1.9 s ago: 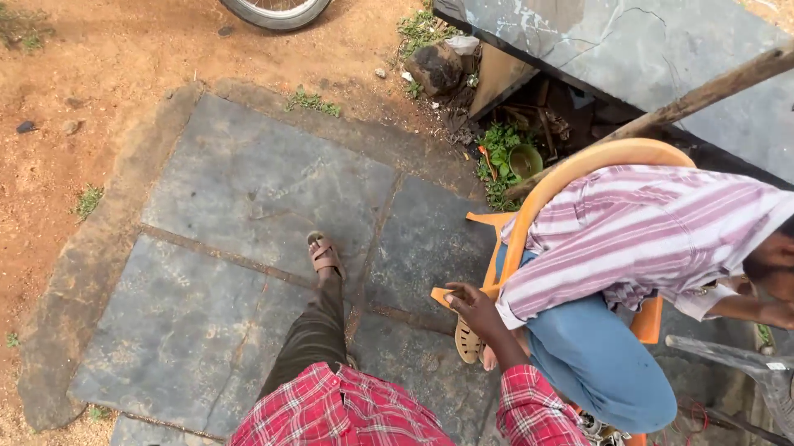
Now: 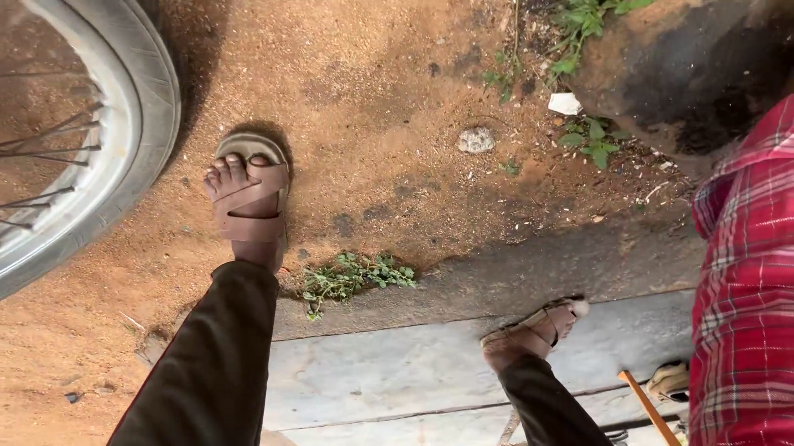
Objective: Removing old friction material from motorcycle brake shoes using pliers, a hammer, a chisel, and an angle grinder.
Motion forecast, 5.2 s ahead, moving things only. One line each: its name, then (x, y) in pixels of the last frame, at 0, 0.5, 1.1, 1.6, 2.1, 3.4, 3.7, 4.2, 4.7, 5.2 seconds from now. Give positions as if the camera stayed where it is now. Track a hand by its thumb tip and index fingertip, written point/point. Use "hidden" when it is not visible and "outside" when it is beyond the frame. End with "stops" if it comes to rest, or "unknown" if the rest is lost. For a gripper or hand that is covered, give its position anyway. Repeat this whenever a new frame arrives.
large flat brown stone: hidden (584, 221) (547, 222) (547, 222) (548, 220) (433, 242) (420, 238) outside outside outside
small white plastic bag: hidden (639, 293) (414, 259) (414, 259) (414, 259) (414, 259) (414, 259) (414, 259) hidden hidden

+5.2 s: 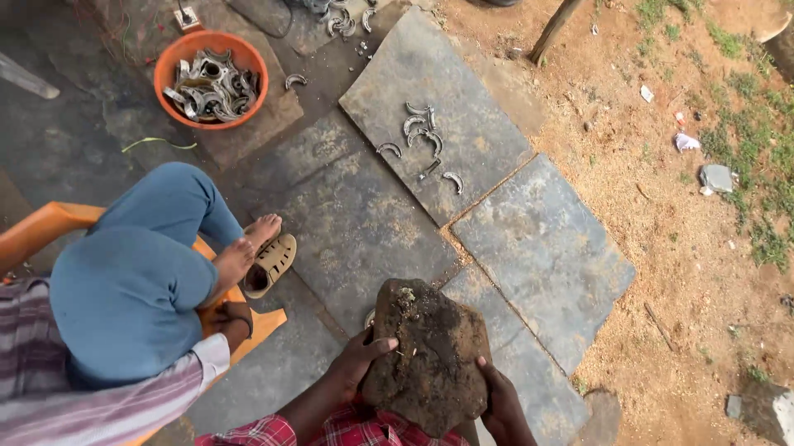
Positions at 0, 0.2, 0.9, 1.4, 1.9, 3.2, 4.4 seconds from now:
large flat brown stone: (426, 357) (432, 245) outside outside outside outside outside
left hand: (390, 342)/(391, 334) (399, 193)/(397, 200) outside outside outside outside outside
right hand: (482, 364)/(466, 365) (484, 241)/(468, 248) outside outside outside outside outside

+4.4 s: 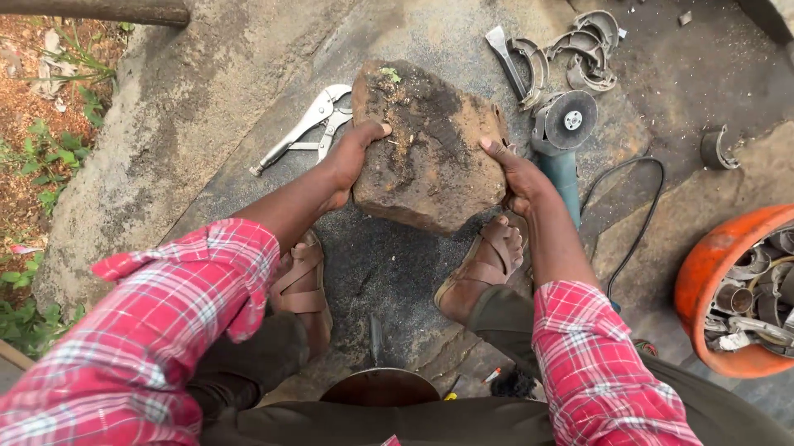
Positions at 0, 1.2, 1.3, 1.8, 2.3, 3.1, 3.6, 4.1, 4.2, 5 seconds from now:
large flat brown stone: (428, 146) (442, 106) (445, 110) (417, 95) (412, 101) (424, 78) (420, 92) (437, 99) (450, 109) (432, 95)
silver locking pliers: (313, 124) (313, 124) (313, 124) (321, 102) (290, 159) (306, 177) stops
flat steel chisel: (506, 62) (506, 62) (506, 62) (506, 62) (498, 61) (515, 77) stops
black wad of rag: (511, 384) (511, 384) (511, 384) (511, 384) (511, 384) (511, 384) (511, 384) (511, 384) (511, 384) (545, 179)
left hand: (386, 132)/(395, 144) (362, 135)/(365, 66) (356, 119)/(374, 43) (331, 128)/(288, 91) (359, 204)/(320, 124) (349, 145)/(336, 69) (353, 160)/(339, 70) (388, 169)/(366, 93) (407, 174)/(392, 113) (552, 133)/(623, 137)
right hand: (486, 148)/(476, 162) (448, 163)/(473, 180) (449, 160)/(465, 176) (416, 168)/(436, 187) (493, 87)/(508, 86) (453, 117)/(491, 122) (521, 164)/(546, 131) (689, 421)/(701, 417) (577, 414)/(599, 402) (543, 251)/(563, 244)

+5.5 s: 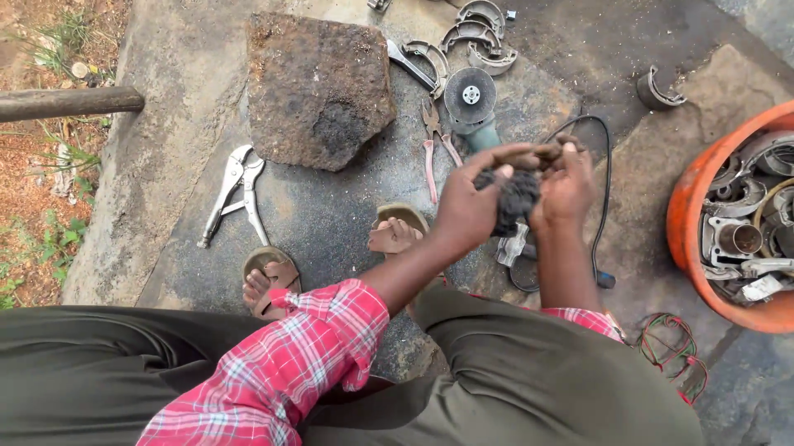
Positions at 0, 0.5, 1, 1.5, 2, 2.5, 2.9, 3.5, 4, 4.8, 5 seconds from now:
black wad of rag: (511, 198) (508, 181) (505, 162) (547, 142) (552, 161) (564, 182) (507, 181) (482, 208) (490, 224) stops
teal angle grinder: (478, 124) (478, 124) (478, 124) (478, 124) (478, 124) (478, 124) (478, 124) (478, 124) (482, 134) (561, 157) (561, 157)
left hand: (515, 184)/(533, 160) (465, 169)/(491, 168) (437, 126)/(522, 146) (406, 128)/(493, 141) (452, 137)/(489, 123) (556, 201)/(571, 173) (503, 134)/(484, 107) (454, 177)/(483, 189) (434, 229)/(432, 227) (277, 227)/(209, 213) (274, 227)/(211, 218)
right hand: (550, 152)/(545, 140) (470, 193)/(465, 162) (489, 174)/(491, 158) (530, 134)/(531, 131) (563, 149)/(545, 153) (586, 168)/(521, 127) (665, 179)/(587, 101) (471, 213)/(473, 190) (474, 166)/(510, 134) (483, 123)/(497, 94) (471, 107)/(475, 81)

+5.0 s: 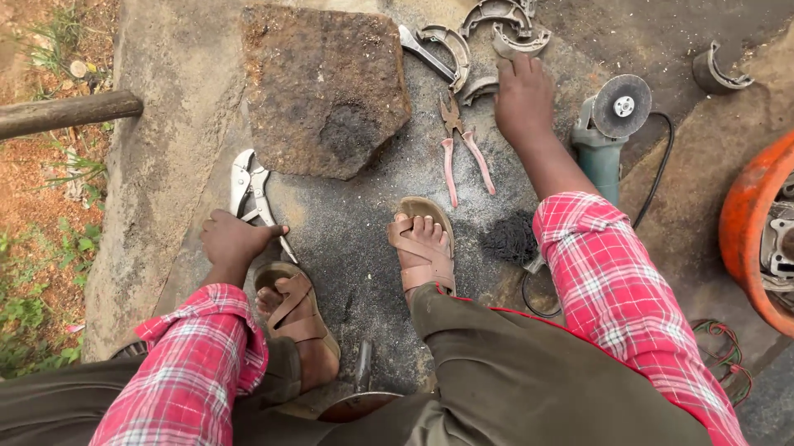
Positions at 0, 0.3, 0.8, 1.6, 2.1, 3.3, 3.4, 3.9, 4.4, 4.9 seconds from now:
silver locking pliers: (252, 198) (232, 196) (355, 232) (481, 200) (526, 191) (419, 179) (417, 180) (408, 177) (407, 176) (391, 166)
curved metal brake shoe: (480, 85) (502, 122) (387, 220) (450, 218) (393, 153) (414, 125) (415, 124) (424, 126) (420, 124) (378, 87)
left hand: (285, 232)/(219, 224) (245, 223)/(220, 229) (344, 249)/(351, 239) (419, 219)/(440, 224) (369, 166)/(383, 155) (398, 151)/(407, 123) (401, 153)/(407, 128) (405, 148)/(419, 126) (406, 146)/(414, 120) (371, 94)/(380, 94)
right hand: (495, 97)/(502, 67) (502, 143)/(516, 131) (381, 249)/(375, 221) (544, 238)/(439, 190) (555, 182)/(501, 196) (418, 215)/(420, 194) (418, 214)/(421, 201) (419, 210)/(420, 197) (415, 210)/(419, 196) (478, 229)/(468, 224)

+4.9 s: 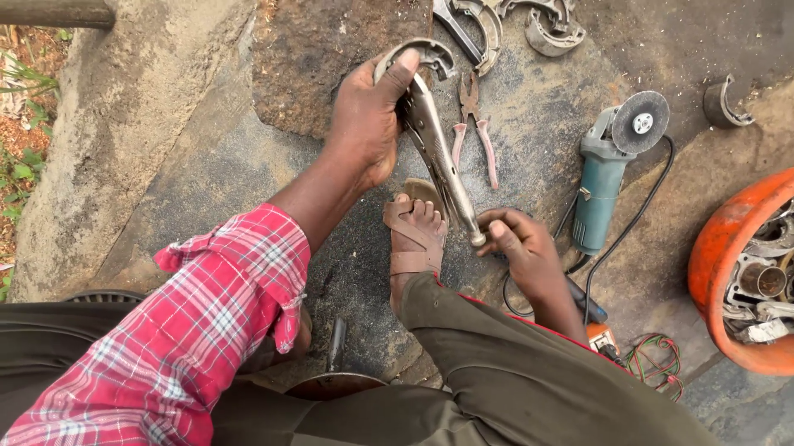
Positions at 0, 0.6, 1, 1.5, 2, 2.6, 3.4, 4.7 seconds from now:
silver locking pliers: (432, 146) (428, 137) (428, 137) (445, 158) (449, 164) (427, 159) (411, 130) (466, 152)
curved metal brake shoe: (416, 51) (407, 45) (411, 41) (445, 86) (445, 96) (366, 33) (313, 11) (462, 78)
left hand: (409, 57)/(412, 60) (396, 54)/(395, 53) (392, 53)/(398, 66) (422, 87)/(433, 91) (432, 104)/(438, 96) (377, 52)/(398, 72) (332, 23)/(354, 39) (439, 93)/(456, 80)
right hand: (488, 224)/(475, 216) (467, 230)/(471, 223) (469, 234)/(470, 228) (428, 230)/(415, 184) (428, 206)/(431, 192) (446, 234)/(451, 185) (448, 230)/(478, 214) (439, 209)/(438, 178)

